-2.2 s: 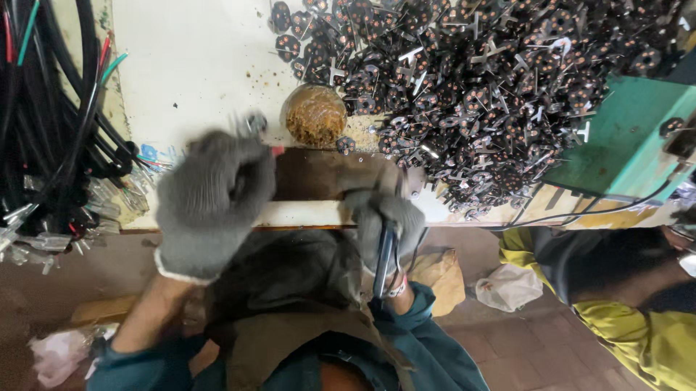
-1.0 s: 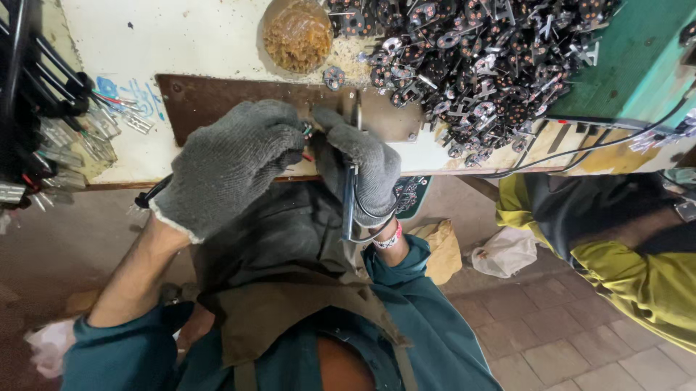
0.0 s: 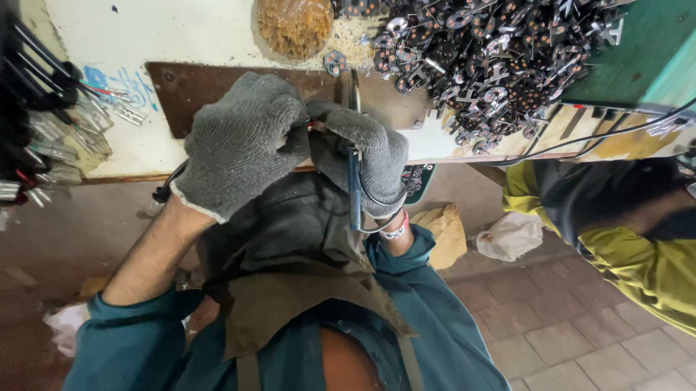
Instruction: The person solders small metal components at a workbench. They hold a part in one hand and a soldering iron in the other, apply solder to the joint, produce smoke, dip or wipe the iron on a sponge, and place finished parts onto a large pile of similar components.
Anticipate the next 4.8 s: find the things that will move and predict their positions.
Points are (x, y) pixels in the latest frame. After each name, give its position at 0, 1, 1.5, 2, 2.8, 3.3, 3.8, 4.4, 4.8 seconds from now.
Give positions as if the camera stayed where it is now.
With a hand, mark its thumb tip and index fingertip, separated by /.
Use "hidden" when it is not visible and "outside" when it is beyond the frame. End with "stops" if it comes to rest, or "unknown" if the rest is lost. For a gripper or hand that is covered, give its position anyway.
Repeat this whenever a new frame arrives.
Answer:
blue-handled soldering iron: (355, 155) (375, 195) (358, 163) (354, 150) (353, 147) (352, 144) (369, 148) (359, 197) (366, 201)
left hand: (305, 137)/(295, 118) (297, 128)/(294, 117) (304, 127)/(296, 114) (302, 134)/(296, 116) (303, 128)/(294, 119) (303, 127)/(295, 115) (299, 121)/(293, 117) (301, 133)/(297, 117) (299, 134)/(300, 123)
right hand: (319, 138)/(318, 116) (358, 176)/(361, 169) (320, 147)/(332, 126) (314, 138)/(334, 115) (314, 140)/(334, 114) (314, 140)/(334, 112) (328, 156)/(352, 131) (335, 180)/(338, 168) (343, 192)/(346, 174)

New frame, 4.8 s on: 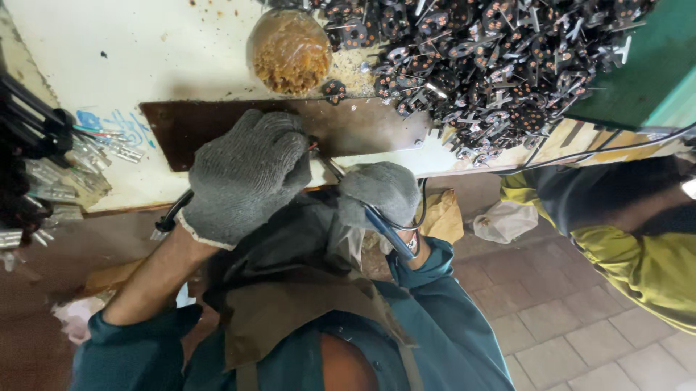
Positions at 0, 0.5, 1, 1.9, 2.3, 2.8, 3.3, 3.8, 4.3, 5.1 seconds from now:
blue-handled soldering iron: (368, 209) (360, 210) (361, 207) (358, 203) (364, 196) (361, 200) (365, 198) (387, 194) (376, 176) (383, 201)
black cable with red and green wires: (277, 155) (274, 152) (275, 154) (275, 150) (270, 149) (274, 150) (275, 150) (249, 154) (249, 158) (273, 155)
left hand: (299, 152)/(300, 142) (306, 152)/(299, 141) (305, 159)/(305, 142) (303, 152)/(303, 139) (302, 149)/(298, 135) (302, 151)/(299, 141) (301, 152)/(297, 141) (268, 146)/(262, 142) (267, 154)/(260, 146) (296, 140)/(293, 131)
right hand: (344, 199)/(348, 183) (337, 193)/(340, 185) (336, 190)/(339, 182) (331, 194)/(338, 177) (334, 190)/(341, 172) (339, 187)/(340, 174) (338, 182)/(339, 166) (352, 173)/(361, 167) (354, 153)/(357, 142) (343, 185)/(350, 173)

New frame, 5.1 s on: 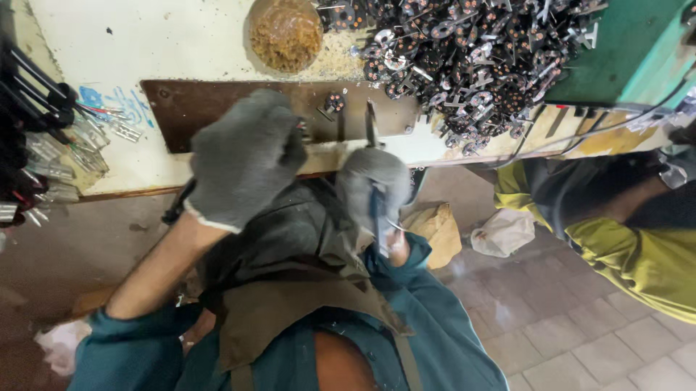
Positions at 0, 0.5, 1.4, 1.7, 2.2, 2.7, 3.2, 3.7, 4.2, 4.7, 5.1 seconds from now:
blue-handled soldering iron: (376, 189) (341, 188) (385, 163) (383, 163) (380, 162) (403, 204) (408, 196) (365, 171) (368, 174) (373, 177) (354, 189)
black cable with red and green wires: hidden hidden hidden hidden hidden (331, 198) (263, 159) (282, 166) (275, 165) (278, 180) (275, 173)
left hand: (291, 131)/(288, 121) (306, 157)/(296, 131) (216, 108)/(232, 54) (429, 167)/(409, 141) (36, 122)/outside (303, 187)/(317, 175) (278, 164)/(272, 152) (292, 176)/(286, 163) (284, 171)/(272, 157) (294, 187)/(286, 169) (286, 174)/(288, 163)
right hand: (337, 175)/(344, 162) (326, 174)/(318, 163) (366, 127)/(379, 119) (356, 136)/(366, 129) (356, 132)/(363, 122) (382, 175)/(387, 160) (367, 146)/(361, 133) (309, 166)/(349, 126) (307, 173)/(353, 142) (314, 171)/(358, 142) (305, 180)/(329, 156)

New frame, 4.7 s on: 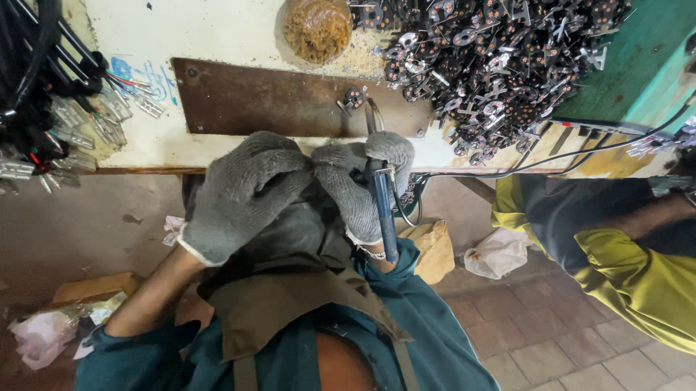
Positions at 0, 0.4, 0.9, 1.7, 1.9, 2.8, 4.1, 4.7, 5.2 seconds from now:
blue-handled soldering iron: (381, 179) (361, 188) (373, 200) (388, 174) (393, 168) (359, 158) (364, 194) (367, 187) (344, 202)
black cable with red and green wires: (288, 173) (286, 166) (288, 186) (294, 169) (295, 164) (286, 126) (283, 136) stops
small round black contact plate with metal tab: (355, 99) (355, 99) (355, 99) (355, 99) (355, 99) (318, 104) (319, 109) stops
left hand: (304, 180)/(298, 161) (298, 167)/(299, 156) (298, 166)/(301, 164) (310, 174)/(306, 164) (321, 169)/(319, 160) (299, 126)/(290, 115) (315, 140)/(309, 127) (318, 125)/(310, 116) (313, 142)/(309, 123)
right hand: (323, 169)/(369, 143) (313, 176)/(341, 153) (350, 180)/(345, 167) (347, 171)/(364, 145) (345, 169)/(372, 141) (318, 137)/(355, 123) (345, 173)/(348, 158) (353, 167)/(353, 150) (336, 180)/(330, 170)

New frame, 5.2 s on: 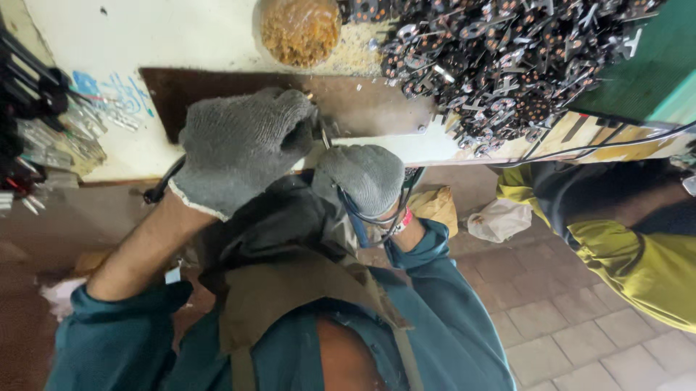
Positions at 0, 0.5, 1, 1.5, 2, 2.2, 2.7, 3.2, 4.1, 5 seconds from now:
blue-handled soldering iron: (343, 191) (346, 183) (355, 186) (383, 180) (405, 206) (363, 174) (372, 168) (364, 176) (374, 155) (373, 154)
black cable with red and green wires: (277, 126) (280, 120) (273, 119) (255, 124) (263, 130) (269, 135) (279, 133) (274, 147) (280, 142) (280, 134)
small round black contact plate with metal tab: (311, 105) (313, 98) (315, 102) (291, 101) (309, 110) (309, 117) (299, 110) (289, 103) (297, 98) (305, 96)
left hand: (306, 133)/(301, 112) (306, 123)/(300, 107) (306, 122)/(302, 102) (282, 124)/(281, 117) (305, 131)/(300, 120) (306, 138)/(298, 126) (311, 133)/(302, 114) (290, 149)/(273, 124) (299, 145)/(291, 133) (303, 137)/(297, 125)
right hand: (333, 168)/(327, 158) (326, 164)/(327, 149) (338, 168)/(342, 148) (354, 168)/(363, 154) (369, 173)/(370, 171) (346, 159)/(345, 161) (351, 131)/(348, 126) (318, 150)/(320, 136) (323, 147)/(360, 120) (328, 139)/(338, 118)

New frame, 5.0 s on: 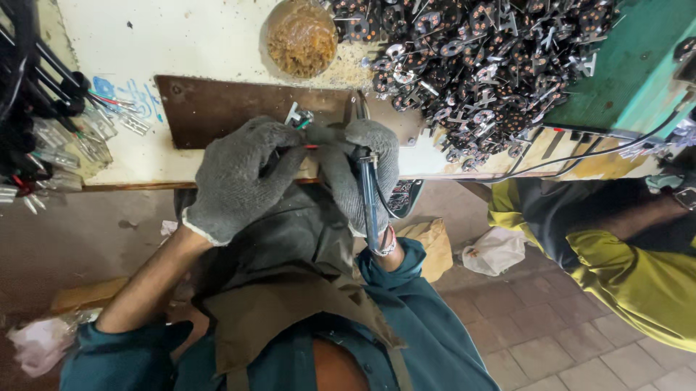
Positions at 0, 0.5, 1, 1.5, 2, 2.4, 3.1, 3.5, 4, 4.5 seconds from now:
blue-handled soldering iron: (365, 172) (372, 167) (375, 180) (348, 177) (355, 171) (354, 173) (356, 170) (363, 198) (355, 203) (359, 198)
black cable with red and green wires: (278, 152) (275, 153) (228, 48) (284, 162) (285, 144) (290, 160) (286, 139) stops
small round black contact plate with metal tab: (302, 117) (306, 125) outside (310, 134) (313, 126) stops
left hand: (300, 153)/(295, 142) (302, 151)/(295, 144) (259, 24)/(251, 31) (304, 167)/(297, 152) (304, 142)/(299, 127) (313, 160)/(312, 144) (306, 136)/(304, 126) (308, 138)/(304, 129) (312, 158)/(301, 149) (313, 151)/(307, 134)
right hand: (323, 159)/(333, 138) (319, 157)/(358, 128) (334, 159)/(361, 147) (309, 163)/(329, 138) (322, 141)/(332, 129) (319, 155)/(329, 132) (325, 146)/(337, 123) (342, 182)/(343, 167) (329, 183)/(336, 172) (334, 177)/(341, 169)

